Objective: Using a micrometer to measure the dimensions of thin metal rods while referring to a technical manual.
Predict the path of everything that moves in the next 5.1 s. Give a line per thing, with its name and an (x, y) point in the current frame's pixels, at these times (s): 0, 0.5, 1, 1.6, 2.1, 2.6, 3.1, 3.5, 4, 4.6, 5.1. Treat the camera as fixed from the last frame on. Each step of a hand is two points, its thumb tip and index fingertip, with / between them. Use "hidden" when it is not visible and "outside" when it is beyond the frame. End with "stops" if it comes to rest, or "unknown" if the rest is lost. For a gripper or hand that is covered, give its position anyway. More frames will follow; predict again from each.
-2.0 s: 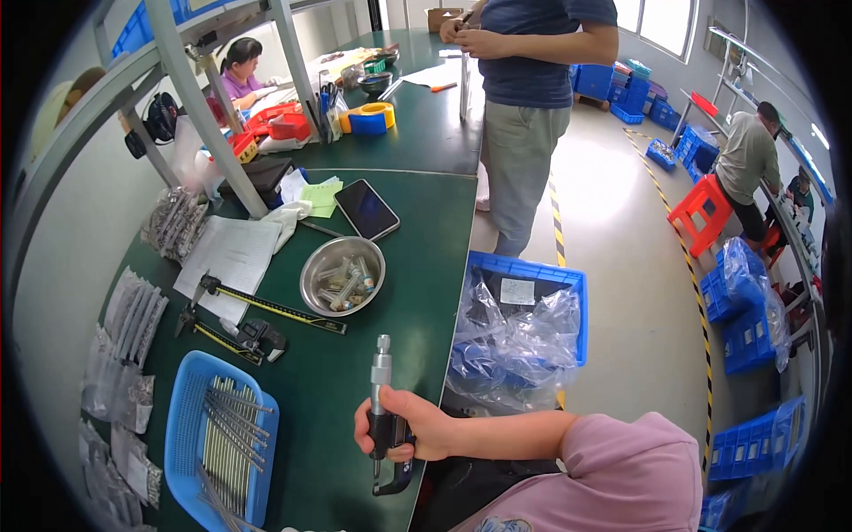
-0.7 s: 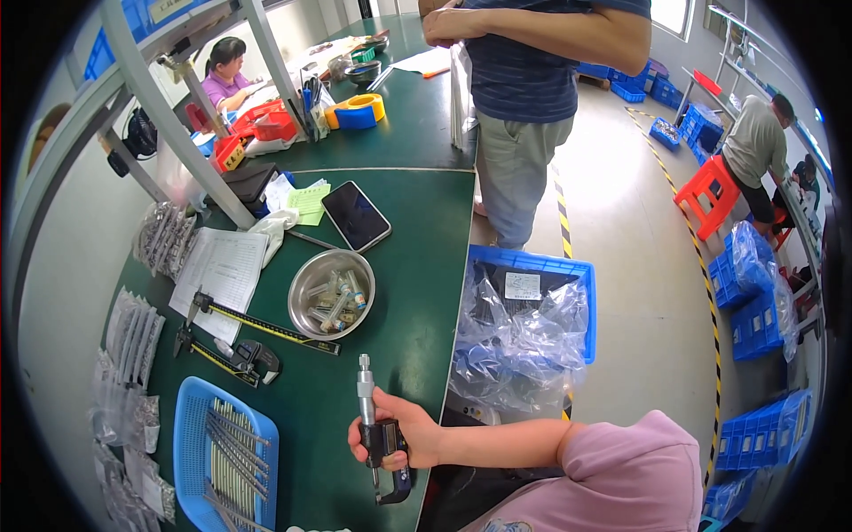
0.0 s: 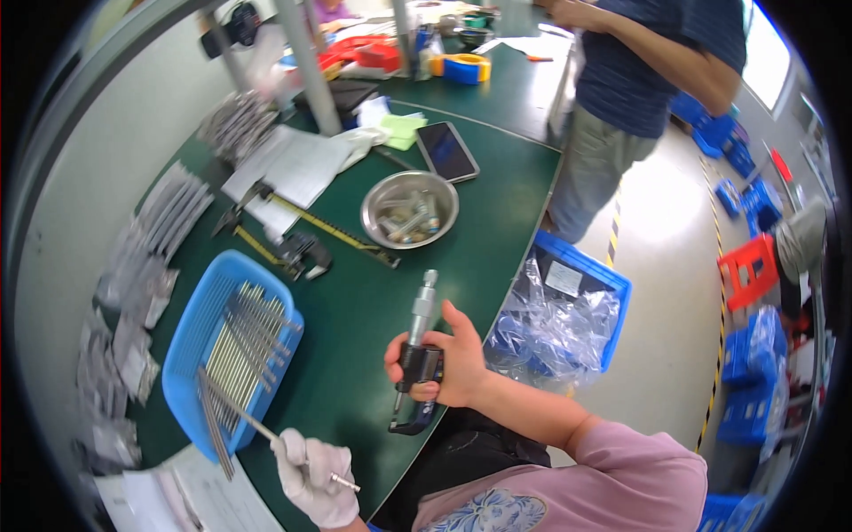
digital micrometer: (417, 360) (419, 348) (404, 374) (403, 371) (403, 372) (403, 373) (403, 372) (404, 372) (403, 370) (454, 326) (538, 155)
left hand: (271, 440)/(297, 463) (274, 442)/(299, 464) (278, 454)/(303, 476) (274, 450)/(300, 471) (275, 450)/(301, 470) (275, 449)/(300, 469) (279, 447)/(303, 466) (285, 444)/(300, 450) (294, 450)/(304, 441) stops
right hand: (443, 298)/(395, 352) (454, 279)/(394, 330) (420, 320)/(379, 366) (416, 323)/(381, 362) unknown

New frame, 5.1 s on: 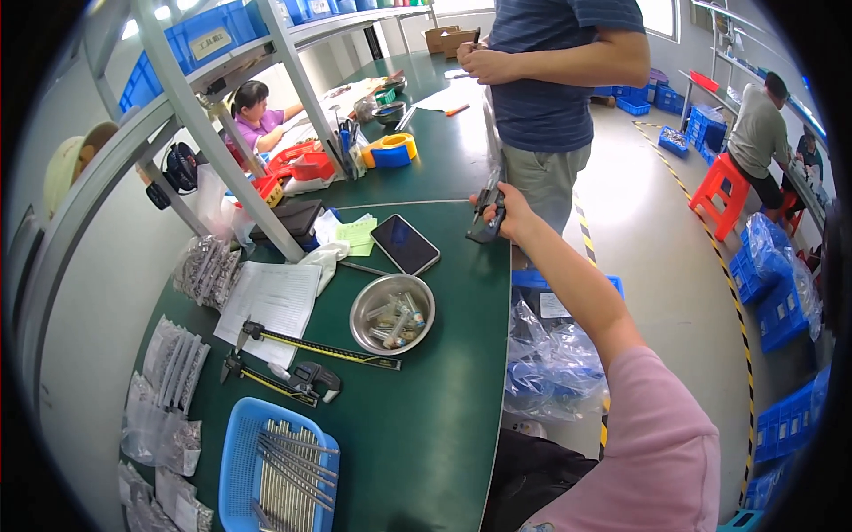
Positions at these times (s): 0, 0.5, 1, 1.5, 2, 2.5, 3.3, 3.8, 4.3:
digital micrometer: (487, 209) (472, 339) (471, 330) (461, 326) stops
thin metal rod: outside outside outside outside outside outside outside stops
left hand: outside outside/(373, 529) outside/(377, 526) outside/(375, 522) (357, 527)/(375, 513) (359, 531)/(389, 521) stops
right hand: (493, 184)/(477, 192) (482, 316)/(454, 311) (487, 306)/(460, 298) (479, 303)/(451, 296) stops

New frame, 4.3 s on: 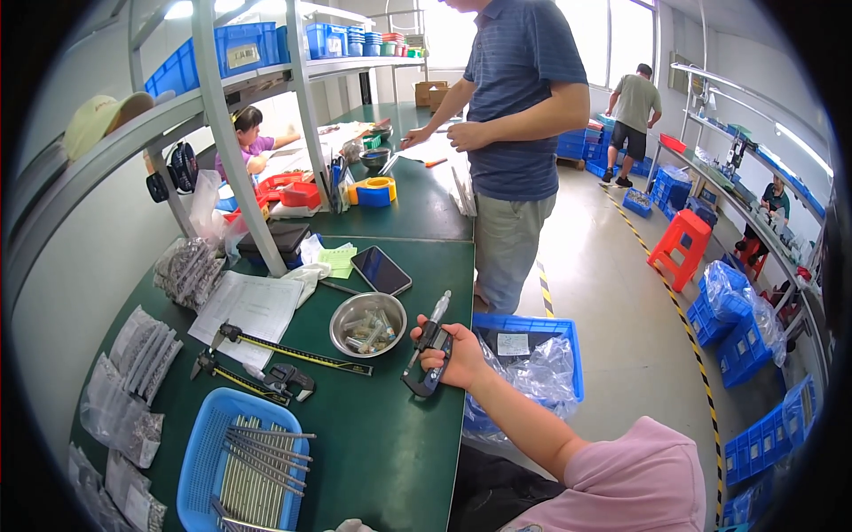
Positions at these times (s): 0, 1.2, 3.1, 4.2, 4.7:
thin metal rod: (273, 528) outside stops

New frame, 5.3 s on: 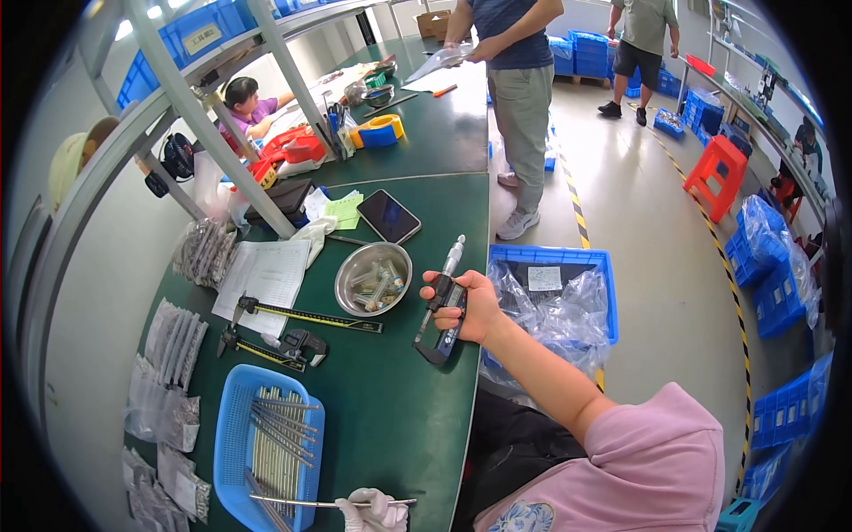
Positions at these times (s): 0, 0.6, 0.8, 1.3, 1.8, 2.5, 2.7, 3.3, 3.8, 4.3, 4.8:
digital micrometer: (445, 297) (452, 296) (453, 308) (443, 347) (438, 383) (426, 380) (422, 382) (432, 380) (436, 381) (404, 479) (406, 485)
thin metal rod: (332, 504) (340, 501) (340, 506) (339, 513) (344, 509) (341, 504) (340, 503) (338, 498) (340, 501) (337, 524) (346, 514)
left hand: (337, 503)/(368, 497) (362, 495)/(380, 492) (350, 505)/(376, 510) (337, 510)/(363, 518) (348, 511)/(369, 515) (351, 507)/(359, 492) (348, 511)/(353, 494) (347, 507)/(350, 493) (345, 505)/(351, 492) (345, 523)/(352, 509) (349, 516)/(358, 498)
right hand: (459, 278)/(429, 275) (464, 277)/(435, 275) (462, 276)/(434, 279) (444, 296)/(425, 335) (442, 338)/(420, 374) (434, 334)/(408, 370) (430, 336)/(404, 373) (436, 332)/(411, 370) (440, 324)/(414, 373) (383, 402)/(380, 489) (397, 409)/(391, 496)

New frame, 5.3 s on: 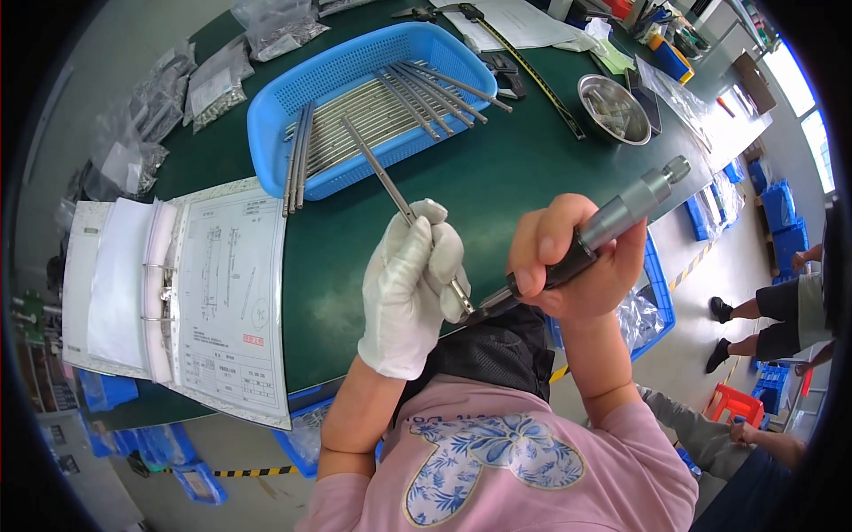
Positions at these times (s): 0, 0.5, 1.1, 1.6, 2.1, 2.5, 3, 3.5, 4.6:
digital micrometer: (570, 254) (570, 250) (561, 250) (560, 247) (565, 254) (556, 252) (539, 242) (557, 242) (507, 246)
left hand: (412, 217)/(447, 215) (426, 217)/(453, 218) (429, 219)/(448, 223) (426, 219)/(442, 221) (427, 225)/(445, 224) (420, 219)/(437, 218) (393, 220)/(413, 212) (424, 207)/(441, 204) (376, 119)/(353, 128)
right hand: (654, 200)/(557, 255) (655, 196)/(561, 244) (633, 183)/(555, 236) (634, 196)/(549, 236) (653, 207)/(555, 247) (643, 196)/(545, 238) (623, 194)/(506, 232) (633, 180)/(557, 208) (545, 205)/(484, 233)

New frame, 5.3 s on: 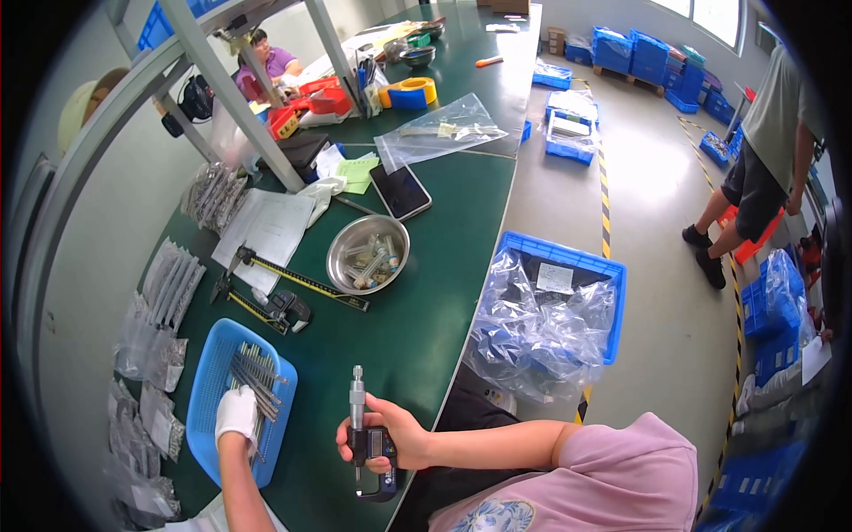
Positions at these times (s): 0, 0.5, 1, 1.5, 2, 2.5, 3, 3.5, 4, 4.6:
digital micrometer: (365, 440) (361, 435) (359, 433) (359, 426) (360, 424) (371, 416) (357, 439) (373, 394) (396, 419) (405, 418)
clear plastic bag with metal parts: (442, 133) (442, 133) (442, 133) (442, 133) (442, 133) (442, 133) (442, 133) (442, 133) (425, 158) (526, 167)
left hand: (243, 389)/(248, 402) (250, 387)/(250, 396) (244, 384)/(238, 389) (246, 470)/(243, 461) (275, 434)/(261, 426) (278, 434)/(231, 429) (373, 451)/(329, 410) (398, 437)/(391, 387) (427, 460)/(421, 414) (421, 458)/(423, 414)
right hand: (366, 395)/(342, 443) (362, 387)/(338, 432) (363, 388)/(337, 427) (368, 384)/(337, 417) (372, 384)/(339, 411) (374, 385)/(346, 403) (370, 441)/(332, 423) (448, 258)/(438, 230) (449, 166)/(456, 148) (525, 193)/(524, 194)

